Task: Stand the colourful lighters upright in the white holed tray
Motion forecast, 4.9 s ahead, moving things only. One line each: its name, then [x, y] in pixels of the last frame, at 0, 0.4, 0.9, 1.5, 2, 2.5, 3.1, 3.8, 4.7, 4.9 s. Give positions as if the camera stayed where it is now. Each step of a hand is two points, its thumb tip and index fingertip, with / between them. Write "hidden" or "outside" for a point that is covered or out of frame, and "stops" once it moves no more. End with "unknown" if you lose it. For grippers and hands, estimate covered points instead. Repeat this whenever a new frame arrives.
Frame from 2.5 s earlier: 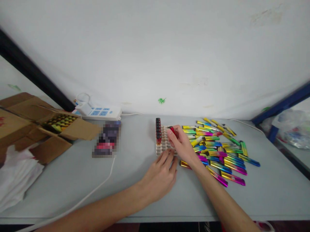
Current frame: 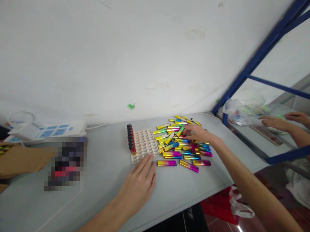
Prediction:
red and gold lighter: [187, 134] [186, 131] [155, 132] [143, 139] [147, 143] [141, 148] [133, 153] stops
red and gold lighter: hidden hidden hidden [182, 129] [182, 129] [182, 129] [182, 129] hidden [181, 126] [151, 142]
right hand: [184, 138]/[184, 136] [187, 132]/[186, 129] [157, 126]/[154, 120] [136, 138]/[139, 145] [140, 142]/[147, 149] [140, 146]/[145, 148] [132, 158]/[136, 155] [175, 130]/[172, 131] [179, 125]/[179, 125] [153, 132]/[151, 136]

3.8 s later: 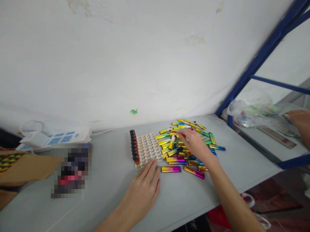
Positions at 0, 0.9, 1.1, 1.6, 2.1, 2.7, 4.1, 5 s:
red and gold lighter: hidden [185, 130] [154, 148] [158, 140] [156, 143] [157, 153] [139, 163] [135, 162]
left hand: [158, 179]/[161, 168] [160, 180]/[161, 169] [161, 180]/[161, 169] [161, 182]/[161, 169] [161, 181]/[161, 169] [163, 185]/[163, 170] [163, 188]/[163, 175] [118, 126]/[123, 125]
right hand: [178, 134]/[176, 135] [182, 130]/[182, 129] [156, 138]/[154, 141] [153, 137]/[151, 139] [151, 146]/[152, 148] [149, 152]/[158, 160] [139, 169]/[143, 167] [174, 142]/[171, 139]

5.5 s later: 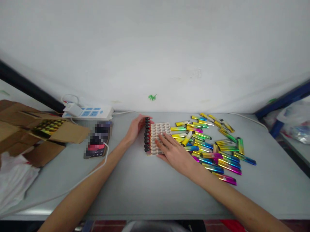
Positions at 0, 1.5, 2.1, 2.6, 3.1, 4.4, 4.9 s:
white holed tray: [159, 138] [158, 140] [157, 141] [156, 143] [156, 144] stops
gold and silver lighter: hidden hidden hidden hidden hidden [182, 110] [170, 128]
left hand: [143, 113]/[152, 119] [145, 119]/[152, 126] [145, 120]/[151, 127] [145, 121]/[151, 128] [144, 122]/[151, 128] [143, 122]/[150, 124] [143, 122]/[150, 124]
right hand: [158, 154]/[155, 140] [157, 158]/[154, 144] [156, 160]/[153, 145] [154, 162]/[152, 146] [152, 165]/[152, 146] [180, 111]/[181, 109] [167, 121]/[164, 124]

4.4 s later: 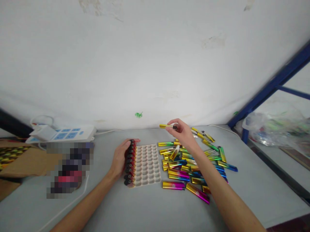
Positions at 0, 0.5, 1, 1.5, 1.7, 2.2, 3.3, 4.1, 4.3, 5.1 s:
gold and silver lighter: [167, 126] [158, 145] [157, 146] [154, 145] [154, 146] [141, 142] [139, 144] stops
gold and silver lighter: hidden hidden hidden hidden hidden hidden [197, 133] [191, 133] [184, 138] [157, 151]
right hand: [165, 127]/[167, 126] [154, 138]/[152, 141] [154, 145]/[158, 154] [149, 144]/[155, 153] [148, 145]/[155, 153] [139, 142]/[144, 146] [193, 135]/[191, 133] [192, 136]/[193, 133] [184, 137]/[183, 134] [151, 150]/[159, 162]

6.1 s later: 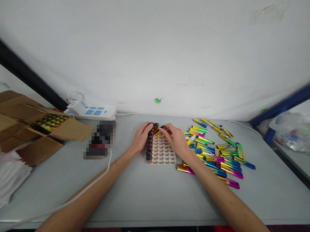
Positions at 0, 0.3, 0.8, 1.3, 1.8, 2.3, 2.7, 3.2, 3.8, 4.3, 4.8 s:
gold and silver lighter: [191, 140] [191, 140] [191, 140] [191, 140] [191, 140] [191, 140] [191, 140] [197, 132] [182, 133] [182, 136] [178, 134]
left hand: [154, 124]/[156, 128] [153, 125]/[156, 128] [153, 124]/[156, 129] [146, 121]/[150, 121] [133, 130]/[126, 119] [149, 122]/[153, 122] [151, 122]/[155, 125] [152, 124]/[152, 131] stops
right hand: [160, 129]/[161, 131] [157, 131]/[158, 132] [161, 135]/[163, 134] [200, 131]/[197, 133] [205, 131]/[203, 133] [205, 133]/[203, 133] [199, 141]/[193, 136] [192, 136]/[192, 134] [181, 124]/[176, 131] [179, 129]/[183, 142] [179, 125]/[171, 132]

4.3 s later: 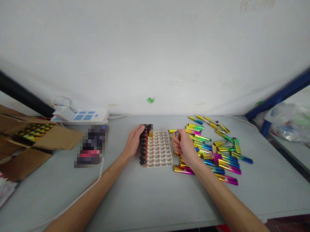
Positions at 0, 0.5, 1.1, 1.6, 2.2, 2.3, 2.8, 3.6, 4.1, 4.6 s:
gold and silver lighter: [177, 137] [172, 135] [153, 134] [151, 136] stops
gold and silver lighter: hidden hidden hidden hidden [194, 133] [193, 133] [181, 129] [171, 132] [171, 138] [158, 135]
right hand: [174, 129]/[179, 142] [172, 125]/[166, 133] [153, 132]/[155, 135] [152, 136]/[154, 137] [196, 131]/[194, 131] [189, 135]/[187, 134] [181, 132]/[181, 131] [166, 129]/[167, 136] [164, 137]/[172, 146] [160, 135]/[162, 137]

